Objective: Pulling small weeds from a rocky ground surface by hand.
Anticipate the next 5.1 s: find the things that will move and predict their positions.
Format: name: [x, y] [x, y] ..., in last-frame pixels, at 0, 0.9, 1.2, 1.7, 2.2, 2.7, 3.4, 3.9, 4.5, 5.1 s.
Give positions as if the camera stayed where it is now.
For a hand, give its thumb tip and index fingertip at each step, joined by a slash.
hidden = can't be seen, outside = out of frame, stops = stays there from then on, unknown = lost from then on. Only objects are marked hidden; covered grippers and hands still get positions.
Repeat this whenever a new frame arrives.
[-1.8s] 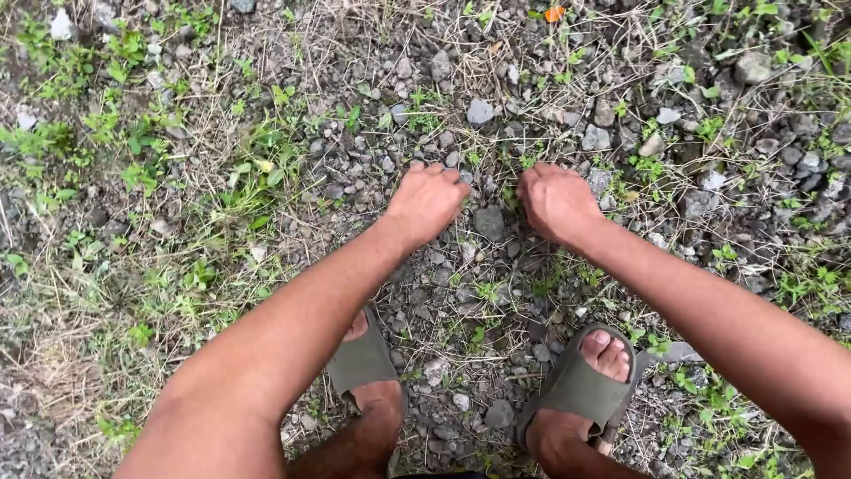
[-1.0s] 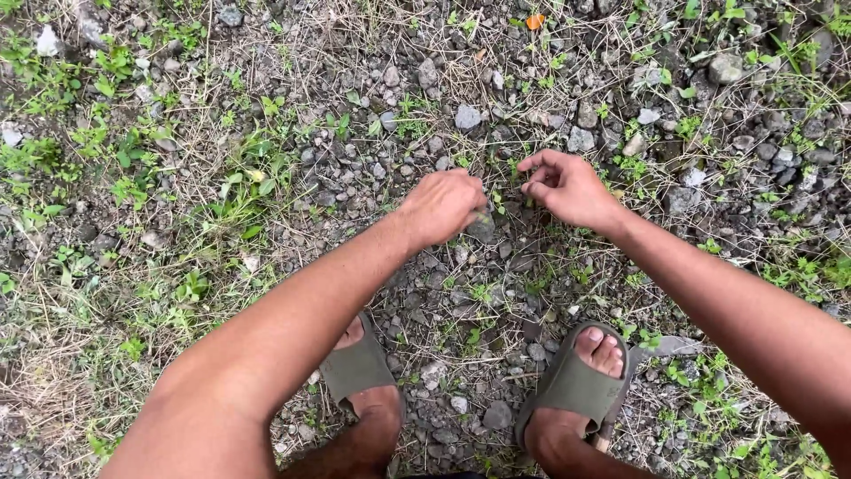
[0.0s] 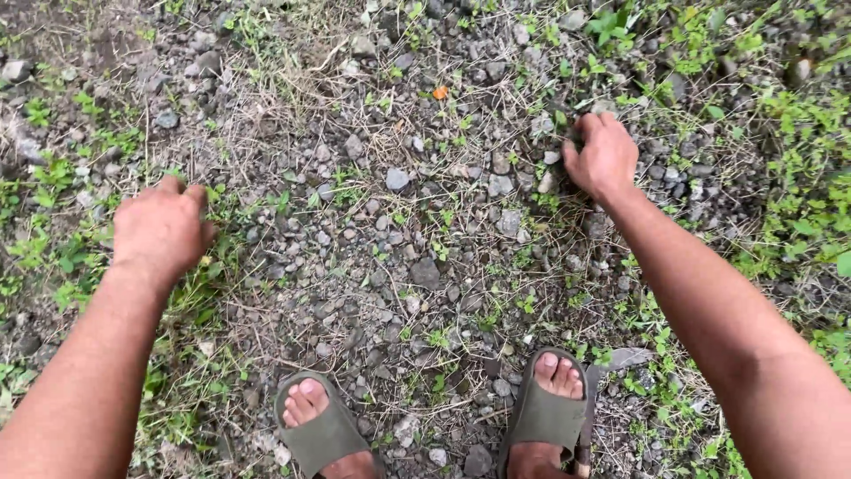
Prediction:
dark green leafy weed: [608, 25] [608, 25] [608, 25] [611, 29] [614, 20] [624, 18] [627, 7] [654, 21] [492, 105] [185, 259]
left hand: [213, 228]/[197, 205] [417, 180]/[426, 160] [462, 152]/[457, 126] [423, 163]/[429, 147] [483, 133]/[478, 107] [491, 114]/[497, 106] [471, 119]/[477, 114] [477, 117]/[481, 110] [473, 133]/[476, 122] [194, 235]/[199, 234]
right hand: [570, 142]/[576, 138] [582, 78]/[584, 77] [543, 92]/[535, 98] [601, 66]/[603, 57] [603, 46]/[603, 50] [653, 18]/[643, 26] [614, 28]/[614, 32] [651, 33]/[642, 43] [503, 107]/[480, 122] [547, 158]/[542, 154]

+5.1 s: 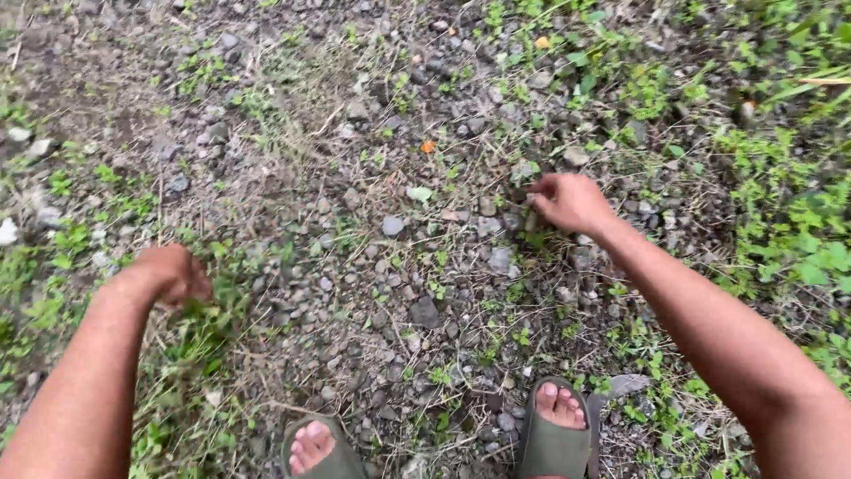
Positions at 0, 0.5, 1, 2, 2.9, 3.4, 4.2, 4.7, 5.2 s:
tall broad-leaved weed: [824, 263] [824, 263] [824, 263] [824, 263] [829, 234] outside [457, 214] [294, 232] hidden
left hand: [208, 289]/[213, 287] [340, 241]/[343, 231] [384, 268]/[383, 261] [229, 234]/[231, 201] [607, 275]/[623, 259] [636, 278]/[651, 263] [438, 238]/[435, 232] [269, 291]/[257, 255] [372, 182]/[384, 140]
right hand: [532, 198]/[527, 194] [433, 213]/[429, 193] [474, 220]/[477, 216] [685, 279]/[679, 276] [759, 280]/[756, 278] [805, 278]/[796, 275] [584, 343]/[567, 300] [565, 330]/[578, 340] [586, 273]/[571, 275]

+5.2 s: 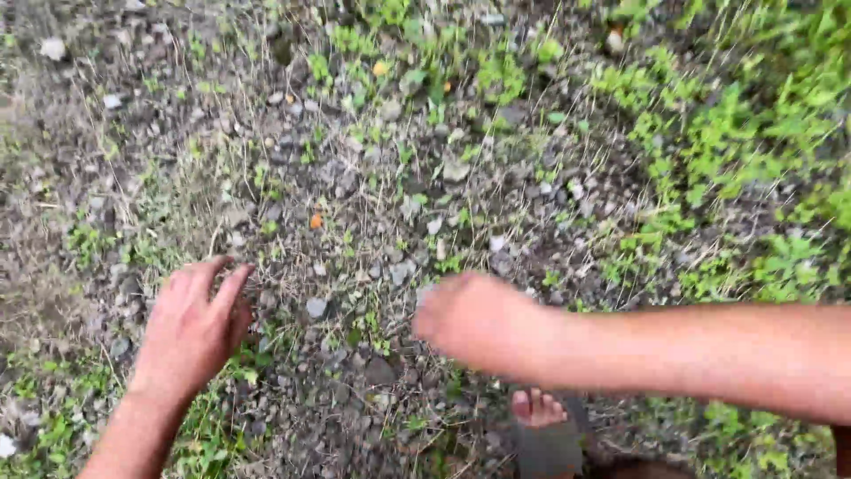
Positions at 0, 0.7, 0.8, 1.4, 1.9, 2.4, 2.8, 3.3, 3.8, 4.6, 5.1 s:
thin wispy weed: hidden hidden hidden hidden hidden outside [552, 13] [471, 18] hidden hidden hidden
left hand: [253, 310]/[247, 267] [253, 316]/[254, 288] [296, 260]/[297, 232] [426, 54]/[458, 44] [457, 36]/[479, 32] [434, 63]/[448, 35] [469, 60]/[483, 58] [441, 2]/outside [339, 104]/[334, 101] [322, 117]/[323, 93] [322, 87]/[320, 57]
right hand: [471, 324]/[460, 329] [574, 260]/[576, 250] [582, 268]/[572, 262] [730, 240]/[738, 235] [566, 33]/[566, 29] outside [561, 4]/[554, 20] [495, 21]/[483, 36] outside [480, 2]/[477, 9] outside

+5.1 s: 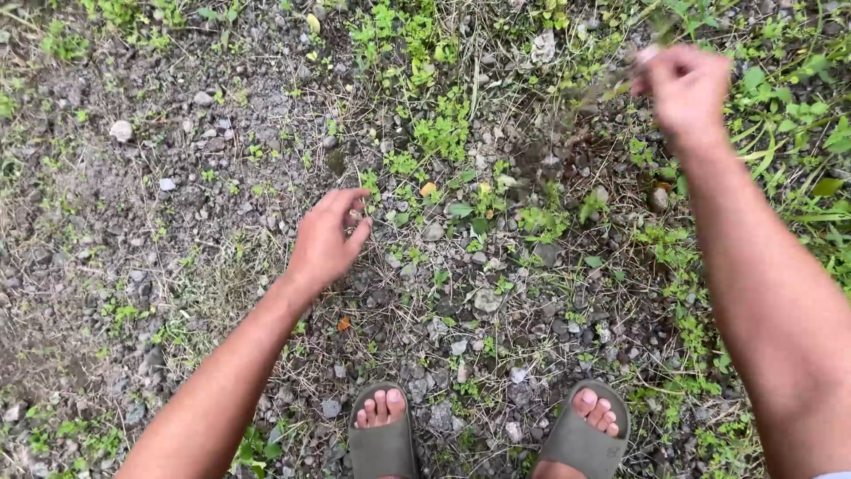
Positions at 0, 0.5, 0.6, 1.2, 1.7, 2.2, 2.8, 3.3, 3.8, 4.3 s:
thin grass stalk with roots: [614, 82] [399, 198] [377, 188] [294, 187] [288, 188] [288, 188] [288, 188] [288, 188] hidden hidden
small weed with muddy roots: hidden hidden hidden [452, 184] [506, 168] [422, 209] hidden hidden hidden hidden
small leafy sprig: hidden hidden hidden hidden hidden hidden [489, 180] [409, 220] hidden hidden
left hand: [368, 223]/[370, 192] [397, 188]/[395, 177] [380, 191]/[382, 184] [319, 216]/[296, 205] [350, 221]/[336, 196] [429, 228]/[420, 207] [320, 239]/[301, 200] [416, 222]/[416, 207] [376, 197]/[361, 176] [363, 186]/[370, 193]
right hand: [643, 56]/[631, 70] [409, 216]/[415, 212] [404, 204]/[409, 194] [462, 196]/[461, 184] [508, 160]/[509, 161] [476, 192]/[464, 162] [502, 181]/[499, 181] [422, 231]/[412, 224] [483, 176]/[478, 169] [465, 175]/[461, 170]

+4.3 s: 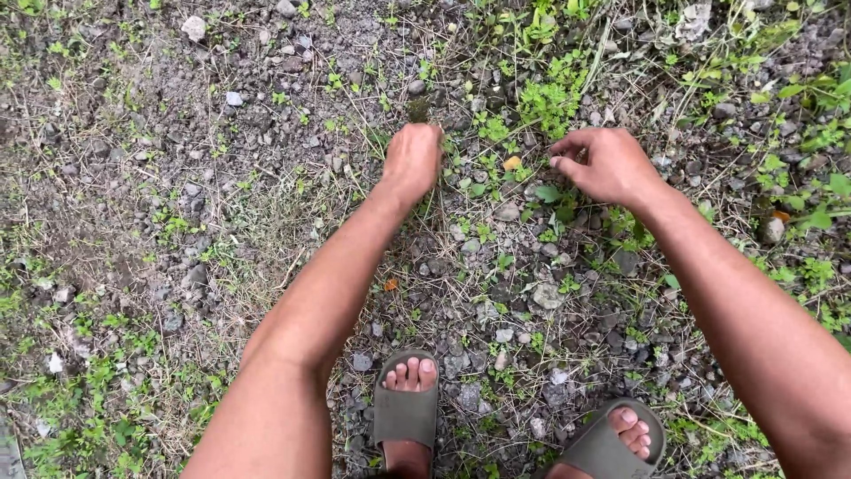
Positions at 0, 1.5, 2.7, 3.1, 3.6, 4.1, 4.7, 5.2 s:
bushy light green weed: [551, 102] [550, 95] [676, 78] [769, 135] [619, 114] [710, 146] hidden hidden
leafy weed with soil on roots: hidden hidden hidden hidden hidden [633, 228] [633, 228] [621, 213]
left hand: [438, 149]/[442, 158] [426, 188]/[410, 172] [511, 115]/[518, 110] [562, 92]/[557, 91] [615, 138]/[609, 126] [556, 153]/[547, 145] [511, 189]/[507, 184] [457, 200]/[463, 165]
right hand: [560, 163]/[555, 156] [549, 121]/[559, 102] [668, 97]/[666, 93] [779, 157]/[784, 158] [627, 142]/[622, 134] [733, 165]/[731, 165] [647, 299]/[638, 300] [625, 222]/[624, 220]

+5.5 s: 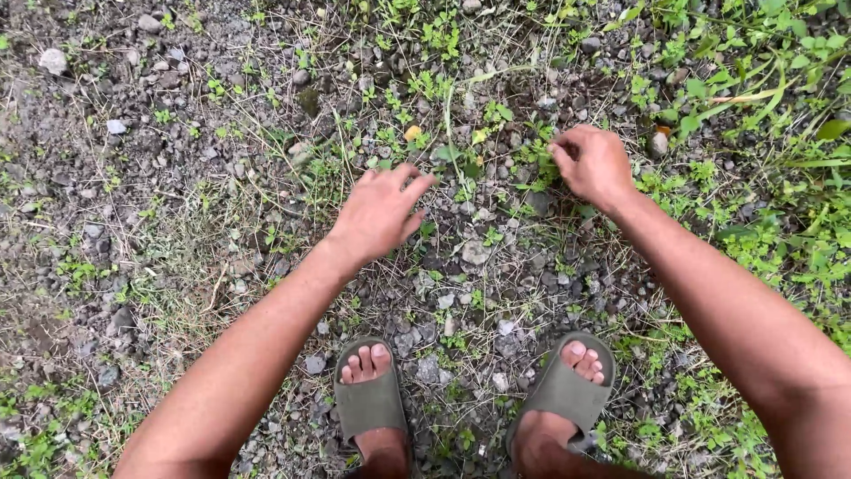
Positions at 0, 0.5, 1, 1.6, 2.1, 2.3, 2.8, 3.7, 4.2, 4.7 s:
leafy weed with soil on roots: [539, 153] [526, 143] [539, 114] [445, 105] [281, 160] [272, 150] hidden hidden hidden hidden
long grass blade with leaf: [451, 122] [451, 122] [451, 122] [451, 122] [451, 122] [446, 146] [484, 133] [365, 155] [353, 160] [353, 160]
left hand: [417, 212]/[431, 182] [416, 223]/[432, 196] [413, 195]/[423, 162] [466, 96]/[457, 74] [292, 178]/[251, 150] [288, 176]/[252, 131] [343, 182]/[333, 141] [327, 196]/[306, 145] [387, 221]/[398, 189] [391, 212]/[402, 179]
right hand: [557, 152]/[553, 152] [531, 157]/[539, 167] [568, 85]/[575, 103] [469, 117]/[461, 120] [487, 165]/[480, 147] [470, 166]/[470, 150] [483, 152]/[486, 158] [585, 175]/[592, 174] [578, 161]/[578, 161] [563, 164]/[571, 155]

